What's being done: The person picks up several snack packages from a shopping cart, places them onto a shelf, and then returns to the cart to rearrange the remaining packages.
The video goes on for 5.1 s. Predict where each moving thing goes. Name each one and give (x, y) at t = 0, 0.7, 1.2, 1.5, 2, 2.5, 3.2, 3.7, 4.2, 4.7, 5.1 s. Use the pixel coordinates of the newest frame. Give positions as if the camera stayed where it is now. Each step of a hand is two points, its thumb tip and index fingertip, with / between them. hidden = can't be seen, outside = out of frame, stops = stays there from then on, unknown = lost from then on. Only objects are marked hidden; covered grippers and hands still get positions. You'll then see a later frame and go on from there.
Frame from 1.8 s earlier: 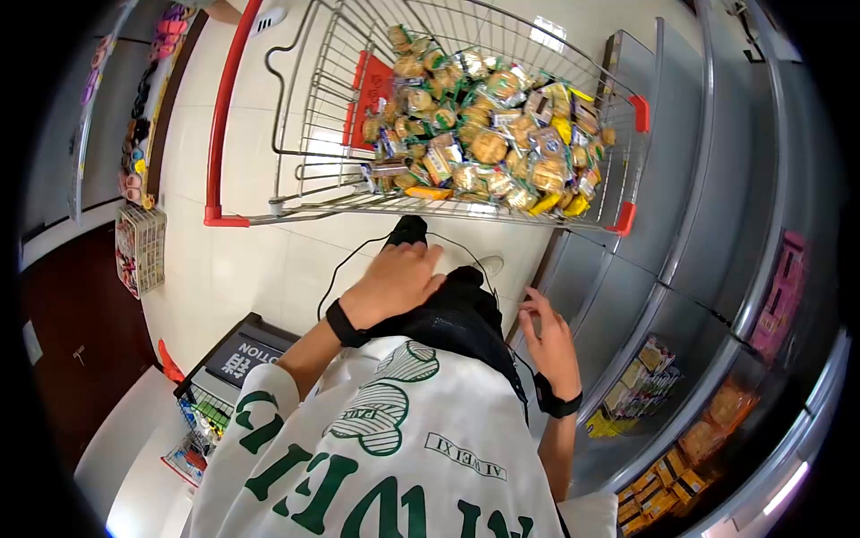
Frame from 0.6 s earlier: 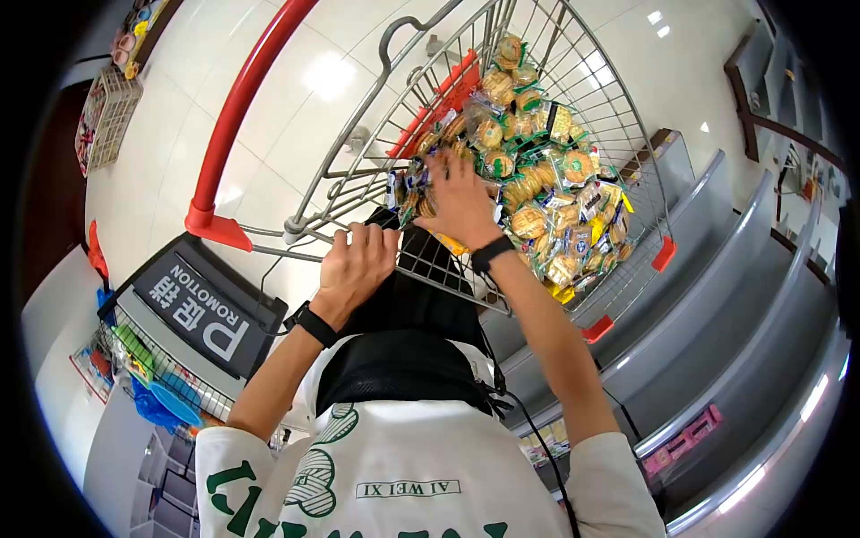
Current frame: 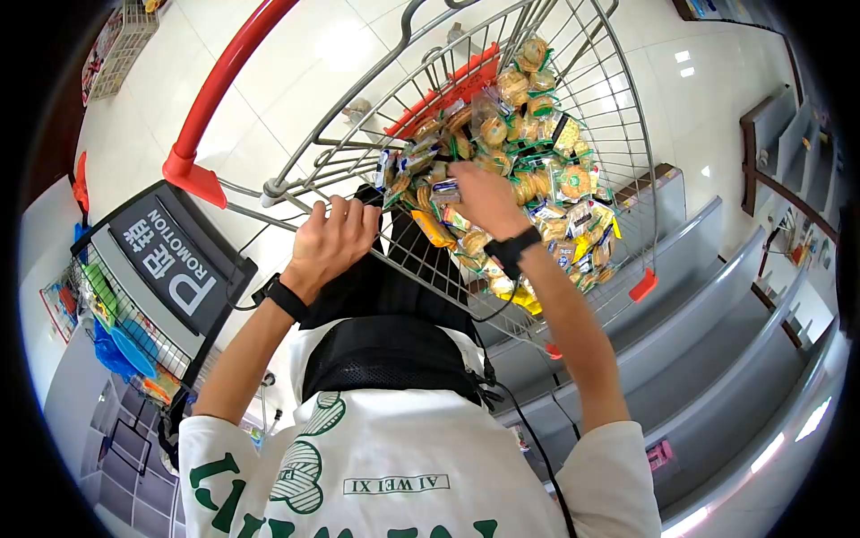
stack of white and yellow cracker packets: hidden (401, 159) (410, 163) (435, 189) (446, 258) (410, 224) (361, 306) (376, 287) (423, 309) (405, 290) (377, 287)
left hand: (370, 206)/(352, 220) (367, 209)/(352, 216) (360, 214)/(349, 221) (348, 254)/(356, 222) (452, 294)/(454, 237) (386, 202)/(404, 192) (344, 274)/(371, 264) (365, 269)/(374, 249) (437, 293)/(419, 245) (404, 269)/(407, 233) (364, 258)/(375, 235)
right hand: (458, 196)/(451, 169) (439, 180)/(437, 147) (423, 168)/(420, 147) (453, 193)/(446, 169) (448, 291)/(447, 233) (443, 248)/(456, 245) (383, 174)/(385, 170) (478, 179)/(463, 183) (445, 271)/(446, 231) (508, 137)/(501, 131) (509, 99)/(501, 108)

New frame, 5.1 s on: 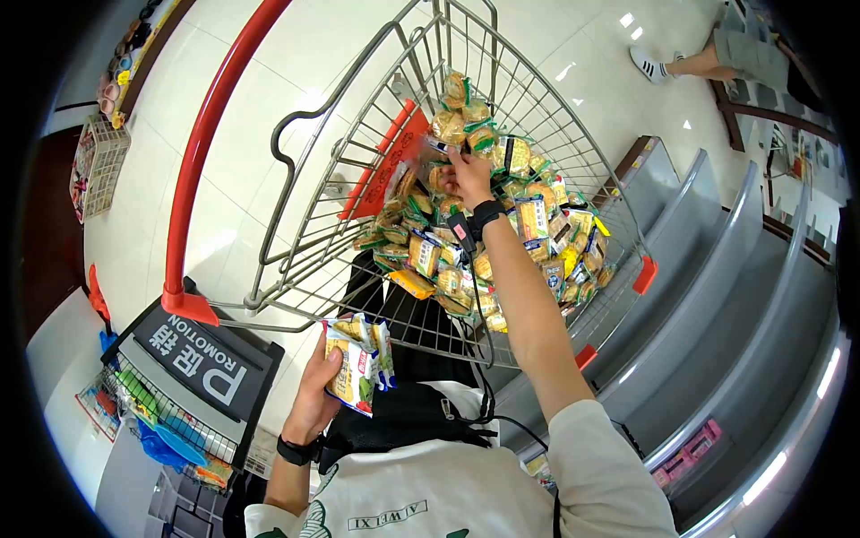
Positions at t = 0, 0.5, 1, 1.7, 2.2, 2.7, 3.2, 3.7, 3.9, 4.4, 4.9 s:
stack of white and yellow cracker packets: (357, 363) (405, 367) (570, 509) outside outside (533, 524) (571, 488) (577, 463) stops
left hand: (335, 344)/(348, 316) (354, 325)/(366, 296) (438, 370)/(441, 323) outside outside/(515, 530) (527, 522)/(535, 498) (540, 475)/(553, 475) (536, 470)/(553, 471) (535, 471)/(552, 472) (547, 478)/(570, 470) (538, 482)/(565, 478)
right hand: (447, 143)/(445, 154) (487, 227)/(484, 232) (477, 476)/(480, 469) outside/(494, 534) outside/(513, 531) (507, 506)/(536, 488) (567, 480)/(567, 482) (569, 454)/(589, 455) (588, 460)/(582, 449) (585, 462)/(584, 449) (587, 451)/(586, 443)

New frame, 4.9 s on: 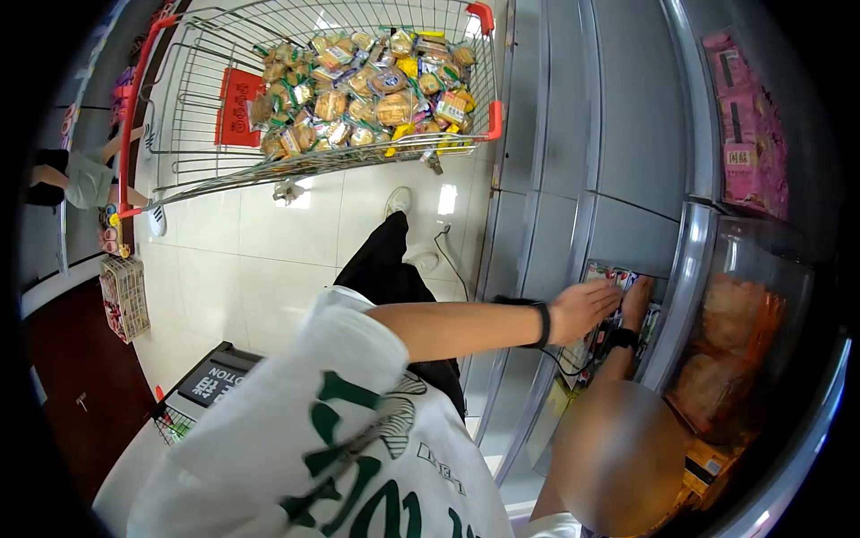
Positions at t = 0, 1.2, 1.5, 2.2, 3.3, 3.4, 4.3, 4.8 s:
stack of white and yellow cracker packets: (622, 280) (533, 202) hidden hidden hidden hidden hidden hidden
stack of white and yellow cracker packets: hidden hidden hidden hidden (324, 148) (313, 144) (258, 102) (272, 119)
left hand: (578, 329)/(614, 299) (243, 184)/(232, 184) (244, 187)/(233, 184) (242, 182)/(235, 186) (241, 182)/(232, 188) (241, 182)/(232, 188) (233, 95)/(255, 113) (249, 107)/(263, 119)
right hand: (644, 269)/(643, 269) (396, 141)/(406, 121) (402, 142)/(416, 141) (399, 138)/(397, 124) (328, 146)/(325, 134) (318, 144)/(316, 133) (255, 101)/(263, 113) (296, 106)/(311, 108)

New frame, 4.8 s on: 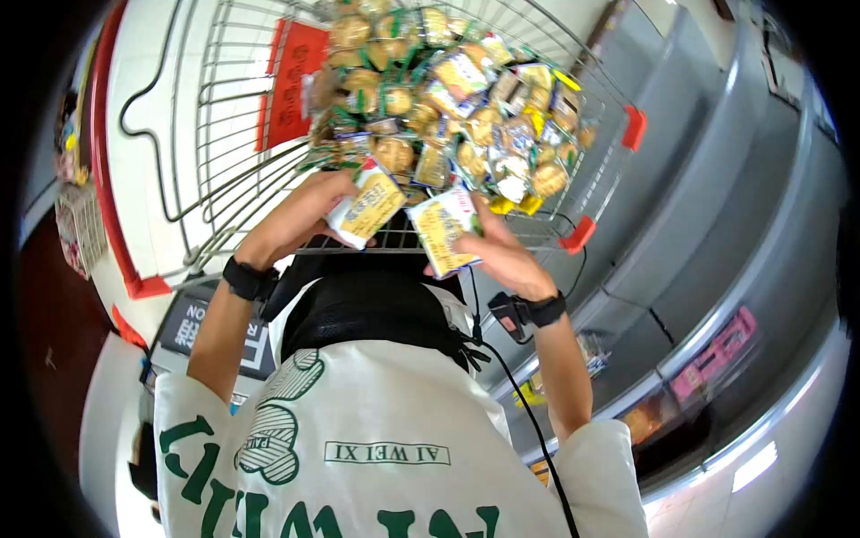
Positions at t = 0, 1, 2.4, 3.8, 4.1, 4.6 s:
stack of white and yellow cracker packets: (400, 218) (401, 248) (405, 239) (394, 243) (426, 255) (464, 244)
left hand: (361, 183)/(373, 193) (412, 239)/(404, 243) (406, 238)/(379, 212) (388, 244)/(364, 232) (413, 247)/(401, 227) (434, 244)/(429, 216)
right hand: (451, 235)/(446, 199) (477, 173)/(473, 172) (468, 176)/(469, 154) (434, 168)/(423, 158) (491, 171)/(494, 146) (506, 239)/(496, 241)

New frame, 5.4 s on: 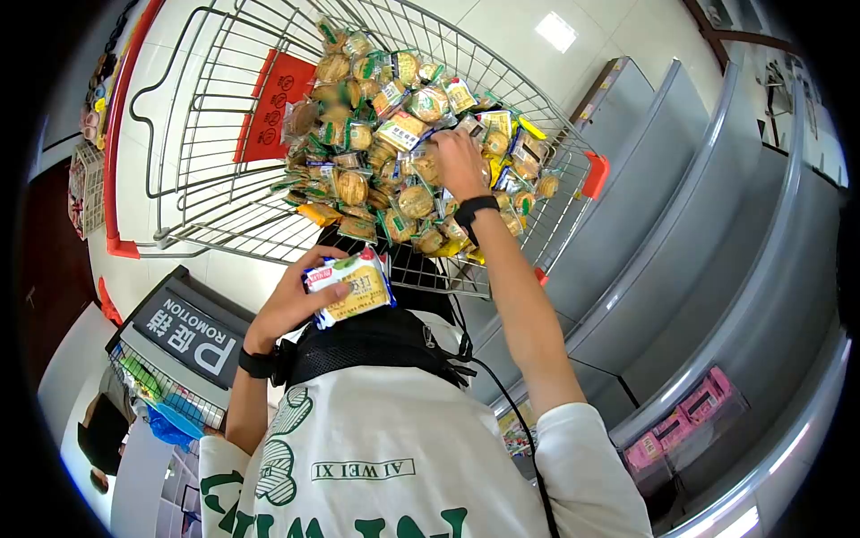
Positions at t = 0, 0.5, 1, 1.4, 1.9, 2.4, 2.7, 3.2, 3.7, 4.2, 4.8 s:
stack of white and yellow cracker packets: (349, 286) (346, 288) (334, 288) (323, 286) (321, 275) (365, 258) (392, 268) (407, 273) (457, 394) (464, 485) (490, 504)
left hand: (348, 284)/(346, 257) (346, 286)/(343, 258) (331, 284)/(331, 259) (318, 281)/(318, 257) (318, 270)/(318, 245) (351, 257)/(342, 231) (394, 281)/(369, 230) (382, 243)/(381, 219) (450, 440)/(517, 450) (436, 490)/(485, 502) (471, 500)/(509, 516)
right hand: (434, 146)/(433, 136) (402, 199)/(398, 190) (451, 202)/(449, 200) (419, 177)/(419, 162) (451, 195)/(435, 180) (422, 252)/(415, 209) (419, 262)/(428, 199) (443, 282)/(440, 214) (488, 404)/(476, 344) (482, 486)/(484, 451) (481, 505)/(521, 492)

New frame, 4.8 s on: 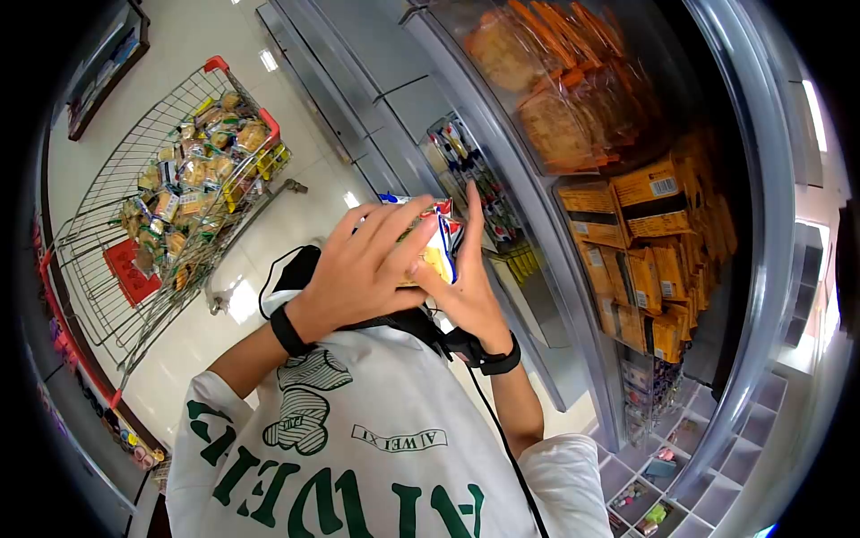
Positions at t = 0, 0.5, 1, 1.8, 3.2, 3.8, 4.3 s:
stack of white and yellow cracker packets: (430, 242) (391, 209) (400, 215) (522, 118) (506, 125) (524, 126) (511, 122)
left hand: (424, 278)/(445, 205) (373, 178)/(389, 177) (384, 171)/(405, 204) (446, 214)/(457, 196) (448, 218)/(465, 199) stops
right hand: (409, 257)/(474, 183) (371, 250)/(432, 168) (381, 248)/(427, 173) (502, 130)/(545, 101) (491, 113)/(507, 99) (516, 98)/(523, 96) (504, 91)/(514, 90)

